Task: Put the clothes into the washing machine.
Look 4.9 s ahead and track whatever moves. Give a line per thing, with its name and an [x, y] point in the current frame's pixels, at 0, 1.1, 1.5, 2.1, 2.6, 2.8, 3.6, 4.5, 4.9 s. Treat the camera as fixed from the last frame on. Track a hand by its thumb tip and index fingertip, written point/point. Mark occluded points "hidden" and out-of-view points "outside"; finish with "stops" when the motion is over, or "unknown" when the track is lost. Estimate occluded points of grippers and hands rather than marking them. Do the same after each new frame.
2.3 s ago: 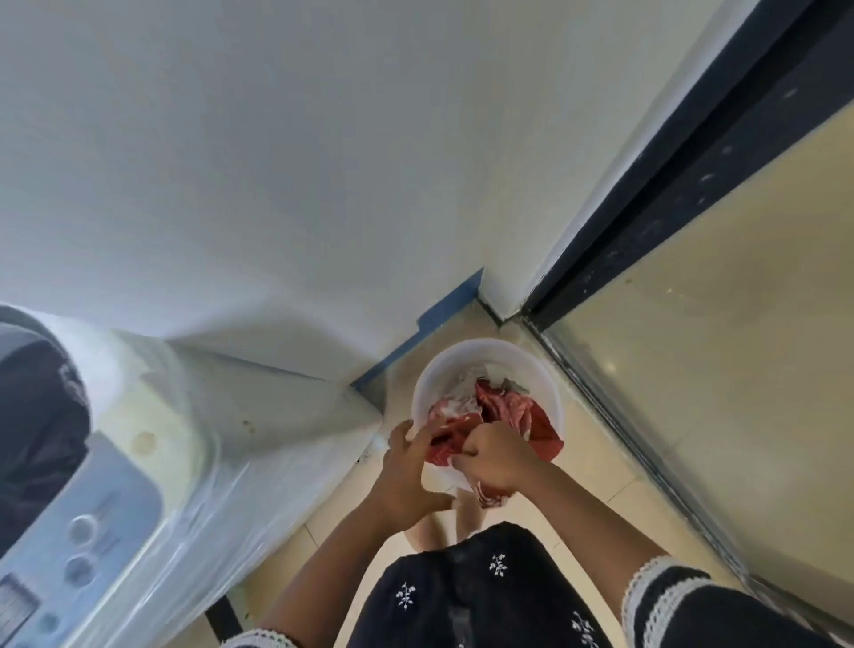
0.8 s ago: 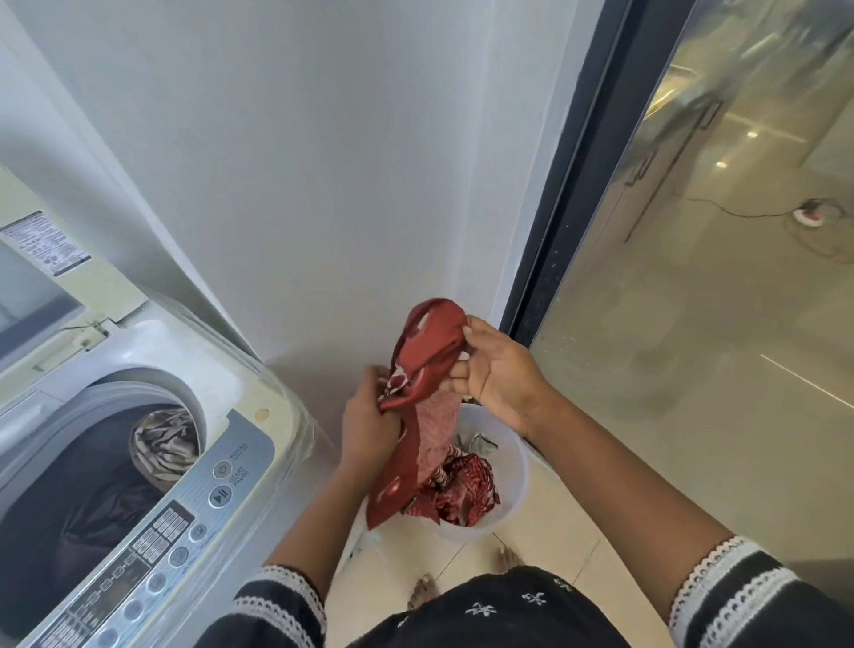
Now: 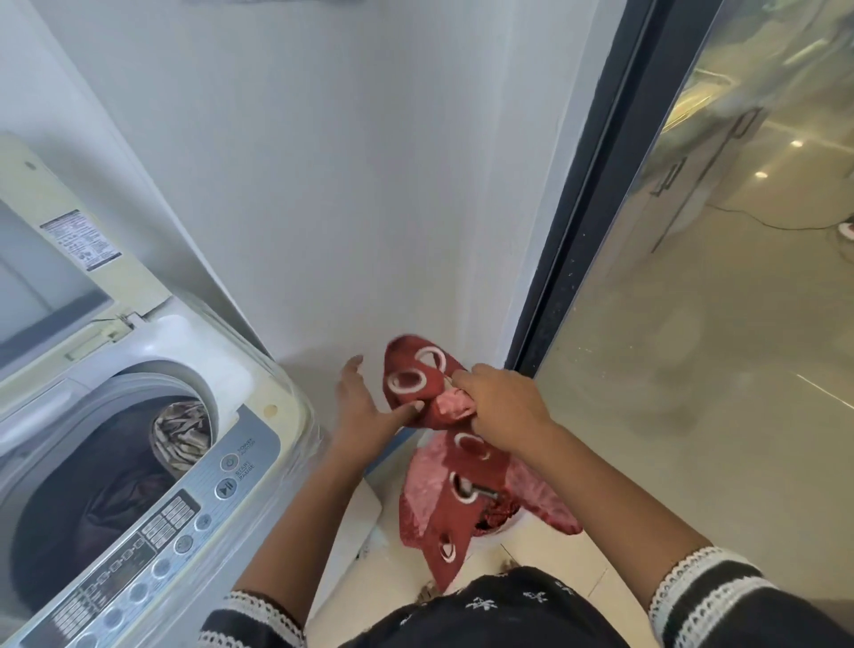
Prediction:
red patterned curtain: [454, 461] [484, 451] [421, 412] [454, 419] [408, 373] [453, 395] [412, 379] [383, 371] [427, 411]
left hand: [422, 403]/[372, 360] [445, 442]/[412, 358] [378, 375]/[387, 368] [467, 447]/[415, 370] [409, 401]/[424, 401] [444, 446]/[407, 392] [387, 384]/[412, 383] [364, 404]/[373, 378] [435, 470]/[415, 421]
right hand: [475, 405]/[452, 386] [495, 400]/[463, 360] [435, 432]/[444, 316] [462, 405]/[437, 357] [415, 416]/[455, 320] [479, 385]/[485, 324] [424, 444]/[440, 360] [440, 457]/[445, 334] [454, 384]/[473, 336]

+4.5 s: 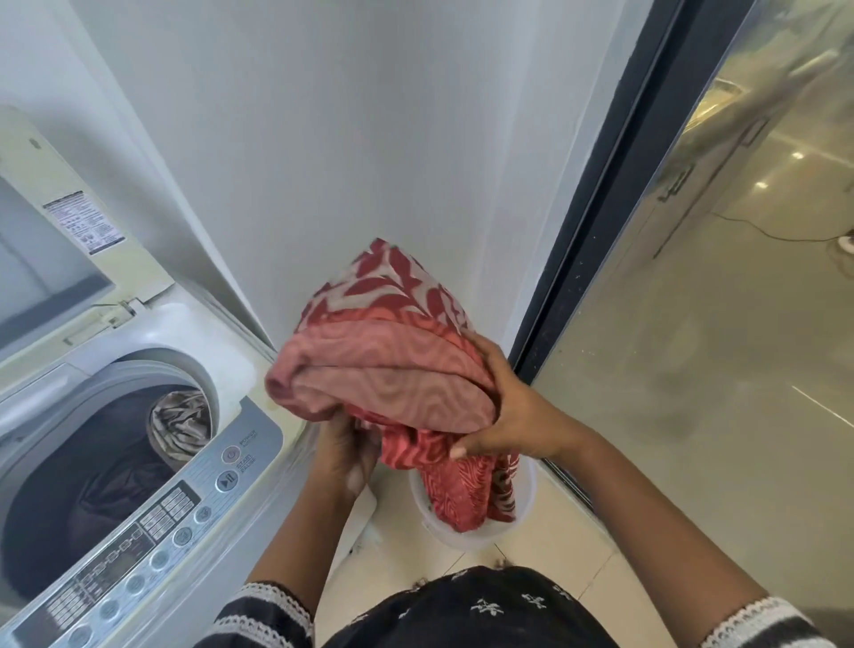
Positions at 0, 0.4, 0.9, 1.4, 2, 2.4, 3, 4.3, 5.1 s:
red patterned curtain: [394, 367] [437, 409] [418, 380] [443, 365] [437, 384] [401, 344] [472, 353] outside [151, 464]
left hand: [375, 400]/[381, 374] [443, 470]/[421, 419] [336, 365]/[344, 359] [423, 412]/[446, 408] [398, 399]/[378, 365] [375, 409]/[398, 383] [469, 436]/[396, 358] outside [120, 476]/[104, 465]
right hand: [450, 457]/[457, 332] [465, 384]/[485, 336] [424, 442]/[430, 335] [457, 419]/[472, 369] [433, 438]/[424, 323] [448, 439]/[456, 345] [514, 374]/[509, 338] [34, 398]/[23, 345] [181, 431]/[161, 411]

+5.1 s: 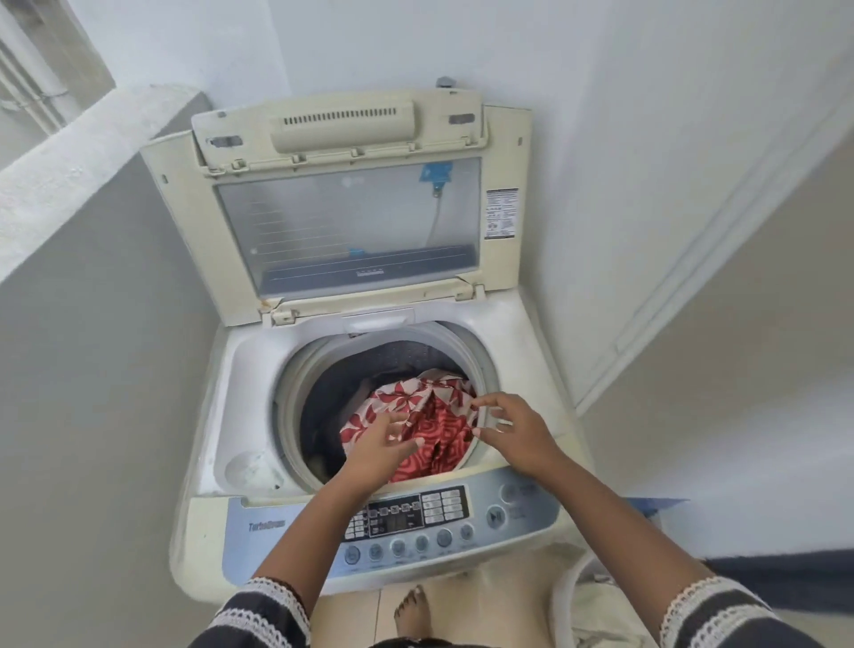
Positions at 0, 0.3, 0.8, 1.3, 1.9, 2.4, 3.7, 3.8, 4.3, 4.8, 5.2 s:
beige trousers: [607, 617] [607, 617] [607, 617] [607, 617] [607, 617] [609, 631] outside outside outside outside outside
left hand: [420, 439]/[409, 415] [529, 466]/[523, 438] outside/[688, 626] outside outside/[655, 637] [630, 639]/[625, 622] outside outside [761, 628]/[756, 547] outside outside/[801, 610]
right hand: [476, 434]/[472, 408] [577, 478]/[568, 457] outside outside [662, 644]/[674, 632] [649, 634]/[651, 633] outside outside outside outside outside

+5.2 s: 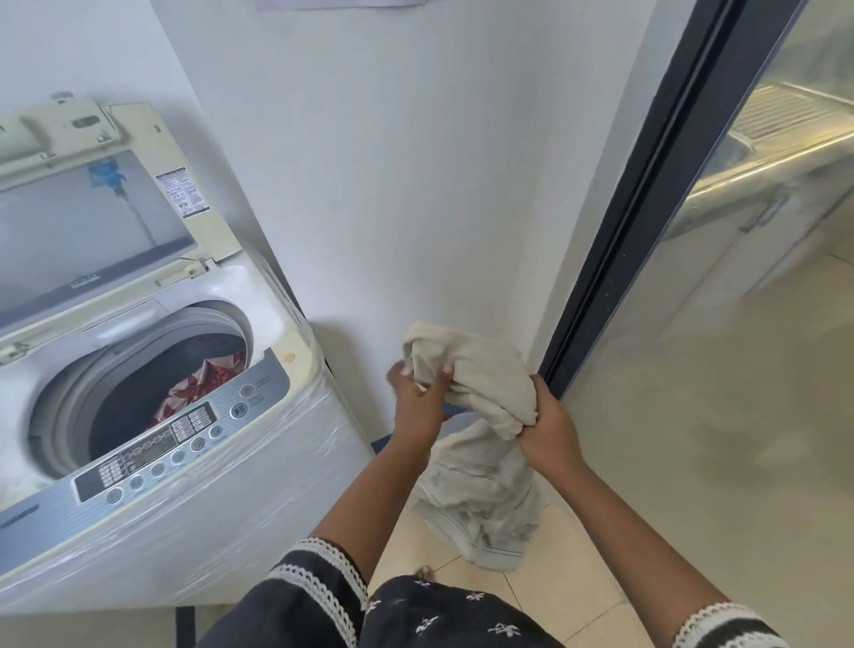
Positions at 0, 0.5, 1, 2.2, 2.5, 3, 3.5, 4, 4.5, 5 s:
beige trousers: [476, 434] [482, 438] [477, 450] [445, 402] [444, 381] [373, 342] [417, 357] [439, 372] [384, 388] [144, 375]
left hand: [453, 368]/[414, 355] [443, 394]/[427, 366] [462, 402]/[450, 386] [431, 416]/[382, 366] [460, 422]/[433, 350] [382, 362]/[381, 355] [410, 367]/[431, 368] [310, 403]/[378, 383] [268, 396]/[291, 373] outside/[16, 386]
right hand: [508, 412]/[511, 385] [472, 433]/[459, 351] [497, 432]/[507, 389] [483, 407]/[496, 356] [449, 403]/[455, 350] [487, 343]/[492, 311] [451, 361]/[472, 347] [503, 364]/[488, 351] [445, 380]/[433, 361] [189, 348]/[197, 330]

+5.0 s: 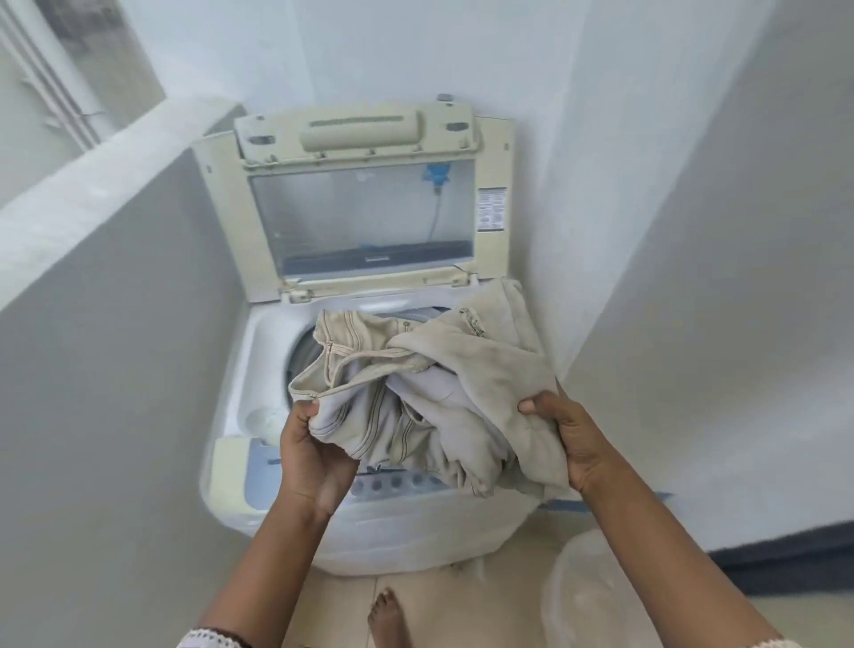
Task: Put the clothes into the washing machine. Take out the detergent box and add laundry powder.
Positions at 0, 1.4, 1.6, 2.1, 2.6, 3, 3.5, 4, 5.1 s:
beige trousers: [434, 394] [378, 395] stops
left hand: [329, 399]/[353, 368] [362, 328]/[356, 304] [374, 307]/[357, 311] [366, 295]/[344, 317] [366, 293]/[338, 317] [368, 302]/[339, 314] [369, 310]/[358, 318] [349, 345]/[343, 346] outside
right hand: [518, 410]/[500, 376] [404, 321]/[395, 294] [405, 312]/[393, 289] [397, 307]/[399, 294] [400, 300]/[411, 314] [399, 304]/[410, 315] [398, 308]/[415, 311] [375, 347]/[377, 357] outside

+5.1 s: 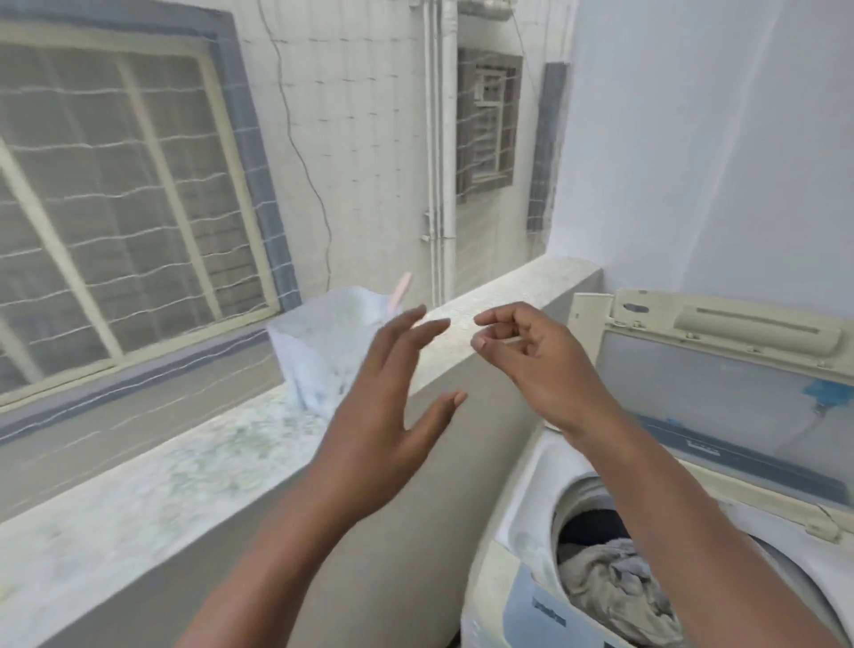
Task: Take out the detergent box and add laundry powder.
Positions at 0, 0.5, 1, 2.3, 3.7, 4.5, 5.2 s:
translucent laundry powder tub: [331, 347] [331, 347] [340, 348] [356, 356] [342, 352] [342, 352] hidden
pink plastic spoon: [398, 294] [396, 289] [351, 313] [358, 388] [354, 305] [589, 318] [733, 463]
left hand: [464, 391]/[450, 319] [362, 398]/[259, 328] [360, 400]/[291, 339] [349, 415]/[286, 331] [358, 393]/[280, 339] [553, 417]/[550, 413] [652, 488]/[647, 485]
right hand: [474, 338]/[478, 323] [386, 293]/[419, 270] [378, 277]/[391, 276] [410, 364]/[397, 388] [419, 297]/[404, 302] [627, 324]/[615, 328] [788, 492]/[770, 489]

